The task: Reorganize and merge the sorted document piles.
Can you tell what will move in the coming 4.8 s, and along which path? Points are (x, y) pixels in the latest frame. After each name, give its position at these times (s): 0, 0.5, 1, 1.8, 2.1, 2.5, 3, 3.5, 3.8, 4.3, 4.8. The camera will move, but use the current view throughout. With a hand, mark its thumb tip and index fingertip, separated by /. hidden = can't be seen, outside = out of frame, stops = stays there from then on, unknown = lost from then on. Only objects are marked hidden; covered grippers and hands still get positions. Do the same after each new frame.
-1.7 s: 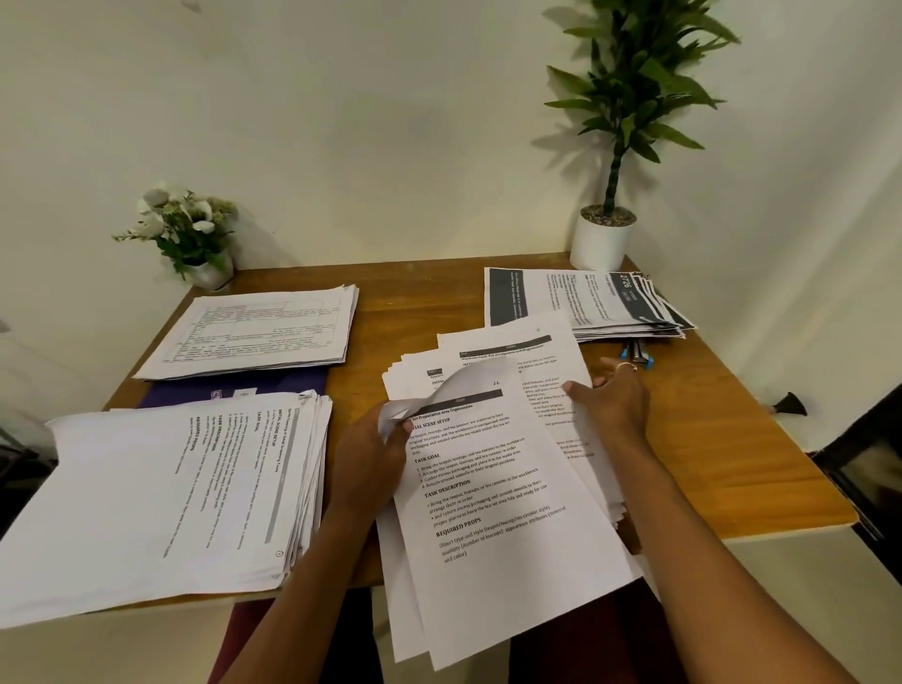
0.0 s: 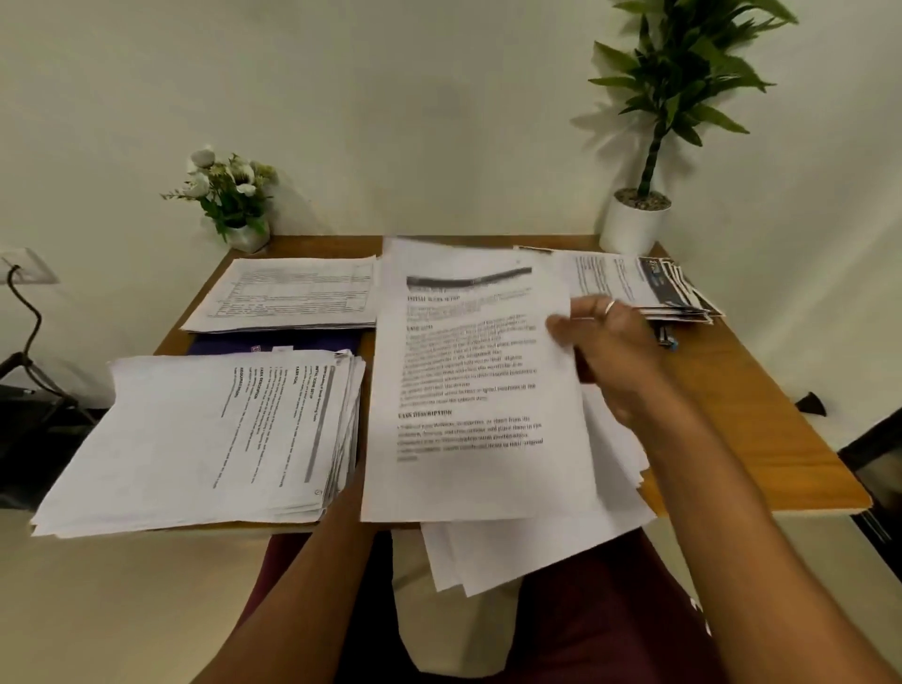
right hand: (552, 320)/(554, 312) (554, 386)/(555, 383) (568, 363)/(582, 340) (543, 389)/(542, 377) (537, 384)/(538, 377) (536, 378)/(542, 365) (525, 391)/(528, 386) (524, 382)/(530, 373) (523, 378)/(522, 368) (534, 351)/(544, 339) (518, 382)/(519, 362)

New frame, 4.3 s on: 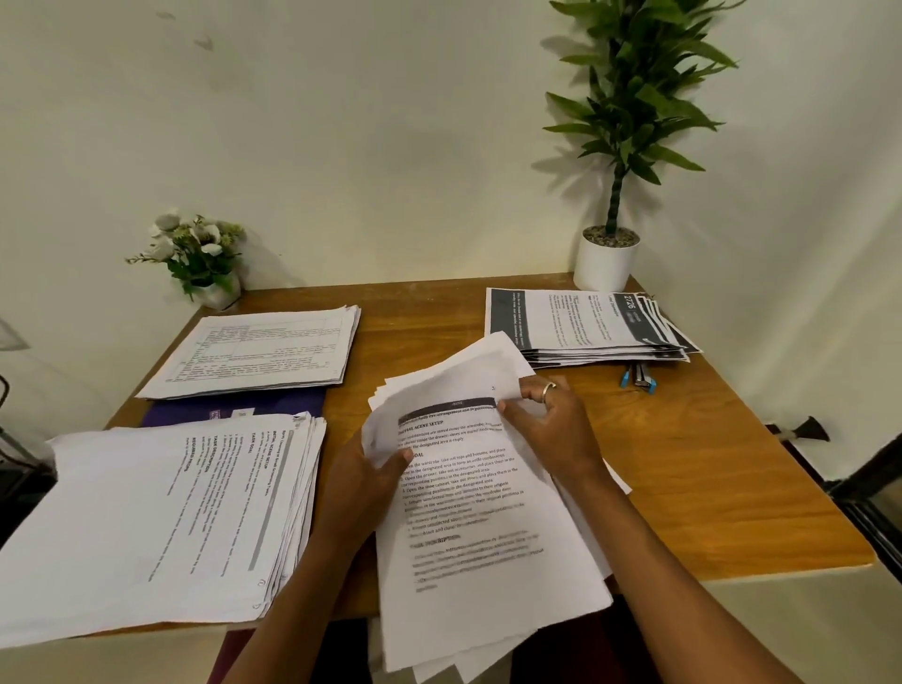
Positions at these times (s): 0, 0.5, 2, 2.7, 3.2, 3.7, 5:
stack of printed documents: (482, 508) (471, 509) (483, 540) (469, 570) (472, 571) (472, 576) (455, 492)
printed sheet with dark header: hidden hidden (498, 382) (576, 420) (657, 451) stops
left hand: (414, 447)/(392, 419) (412, 444)/(391, 419) (411, 456)/(414, 458) (422, 474)/(418, 470) (409, 462)/(411, 471) (408, 461)/(410, 467) (369, 423)/(377, 413)
right hand: (501, 403)/(512, 388) (484, 439)/(484, 417) (564, 392)/(566, 384) (627, 396)/(636, 351) (492, 438)/(485, 407) (516, 404)/(523, 373) (509, 364)/(505, 353)

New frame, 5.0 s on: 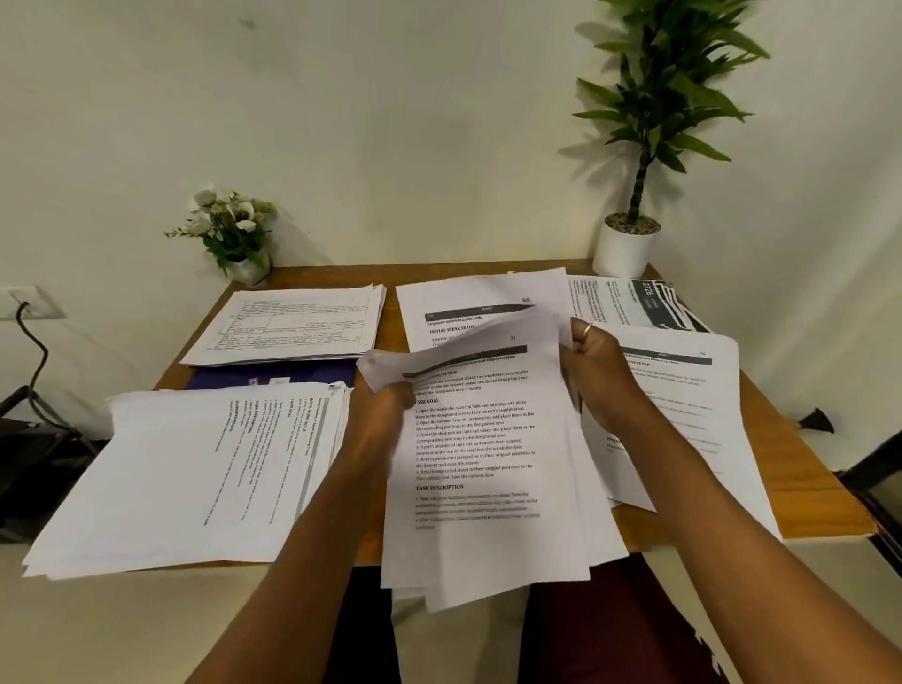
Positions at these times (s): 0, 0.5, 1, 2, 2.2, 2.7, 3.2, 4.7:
stack of printed documents: (482, 458) (473, 481) (471, 508) (471, 504) (472, 504) (471, 501) (480, 484) (486, 459)
printed sheet with dark header: hidden hidden hidden (489, 353) (494, 349) (488, 343) (546, 273) (480, 291)
right hand: (538, 342)/(534, 331) (521, 403)/(509, 393) (516, 401)/(510, 389) (554, 353)/(534, 354) (544, 362)/(533, 358) (530, 360)/(537, 373) (599, 261)/(602, 252) (530, 344)/(515, 335)

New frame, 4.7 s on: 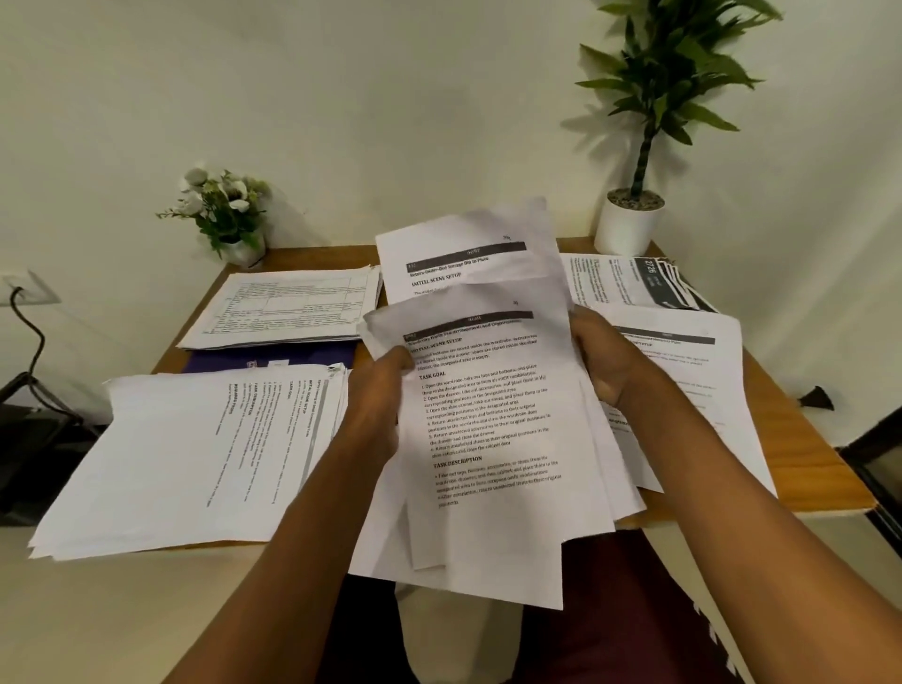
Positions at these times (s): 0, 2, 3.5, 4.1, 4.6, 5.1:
stack of printed documents: (486, 437) (458, 436) (489, 445) (502, 443) (489, 486) (501, 469)
printed sheet with dark header: (684, 395) (684, 395) (620, 336) hidden hidden hidden
left hand: (413, 364)/(404, 353) (409, 359)/(381, 344) (441, 371)/(443, 373) (441, 376)/(414, 351) (437, 388)/(414, 358) (447, 392)/(441, 398)
right hand: (531, 321)/(515, 313) (519, 362)/(512, 345) (650, 304)/(645, 293) (555, 343)/(530, 356) (455, 438)/(463, 377) (523, 362)/(535, 345)

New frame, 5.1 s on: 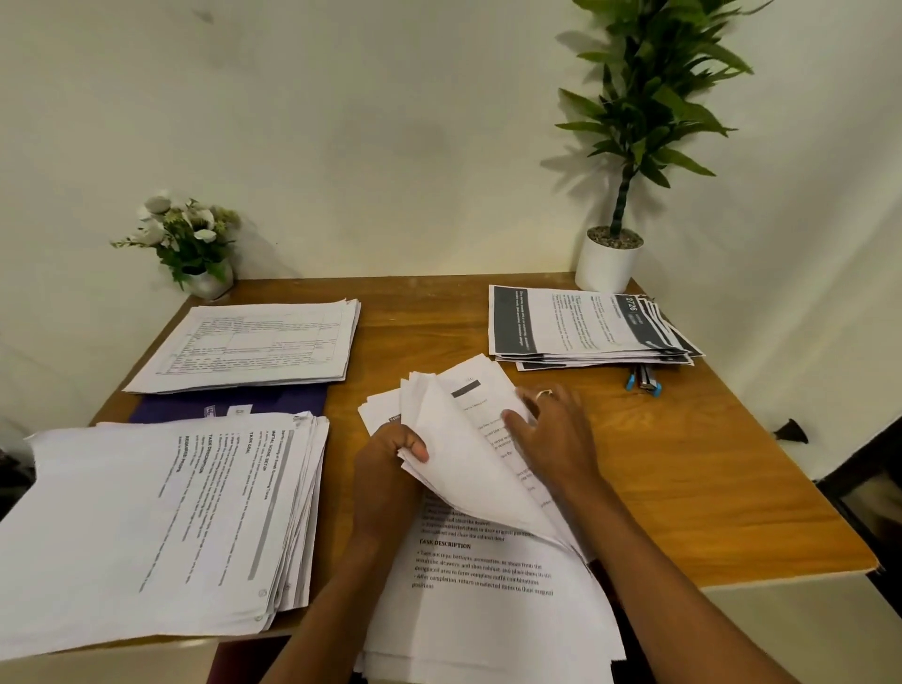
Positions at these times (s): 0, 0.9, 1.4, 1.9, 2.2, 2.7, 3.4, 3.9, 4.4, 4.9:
small pile of printed sheets: hidden hidden hidden hidden hidden hidden hidden (557, 399) (568, 402) (570, 413)
right hand: (507, 406)/(520, 387) (501, 411)/(513, 414) (511, 408)/(511, 382) (502, 415)/(502, 378) (493, 427)/(495, 414) (505, 405)/(498, 404) (489, 422)/(511, 388) (529, 391)/(543, 381) (568, 360)/(575, 341) (597, 381)/(600, 390)

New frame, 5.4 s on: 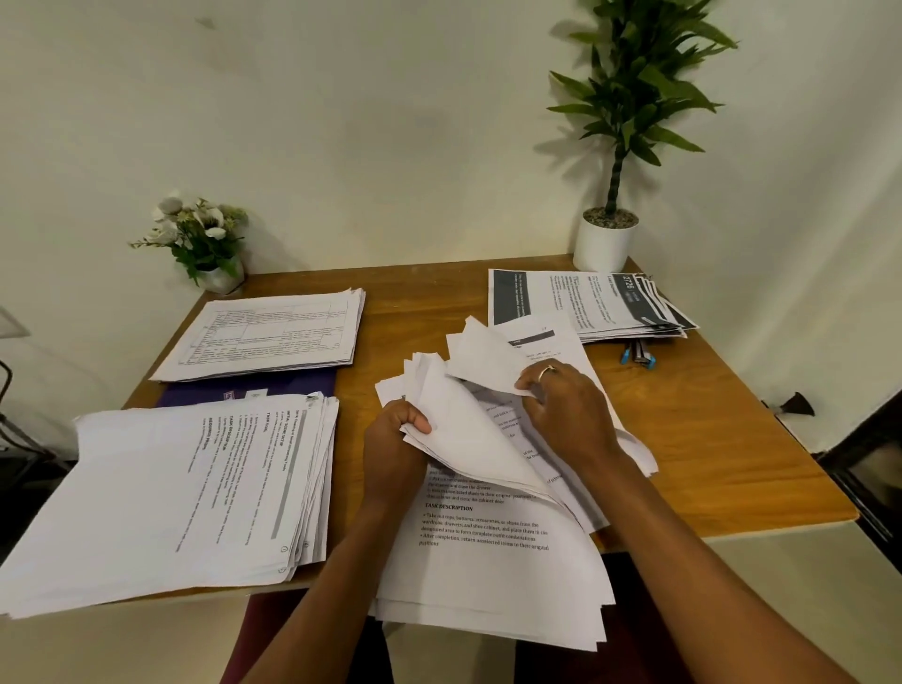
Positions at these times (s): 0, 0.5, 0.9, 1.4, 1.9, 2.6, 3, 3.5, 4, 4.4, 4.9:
stack of printed documents: (490, 508) (493, 487) (487, 489) (486, 467) (464, 479) (473, 490) stops
small pile of printed sheets: (557, 360) (557, 360) (557, 360) (557, 360) (557, 360) (557, 360) (553, 386) (552, 390) (552, 375) (558, 380) (545, 387)
printed sheet with dark header: (514, 395) (549, 284) (512, 297) hidden hidden hidden hidden hidden hidden hidden hidden
left hand: (420, 423)/(422, 427) (423, 417)/(421, 420) (408, 411)/(400, 414) (401, 401)/(397, 390) (389, 398)/(371, 384) (388, 398)/(380, 389) stops
right hand: (527, 400)/(524, 386) (607, 260)/(608, 256) (578, 273)/(582, 258) (512, 368)/(500, 353) (520, 340)/(469, 384) (521, 373)/(539, 405) (521, 381)/(537, 384) (540, 368)/(546, 366) (572, 343)/(580, 324) (578, 352)/(587, 335) (550, 366)/(552, 360)

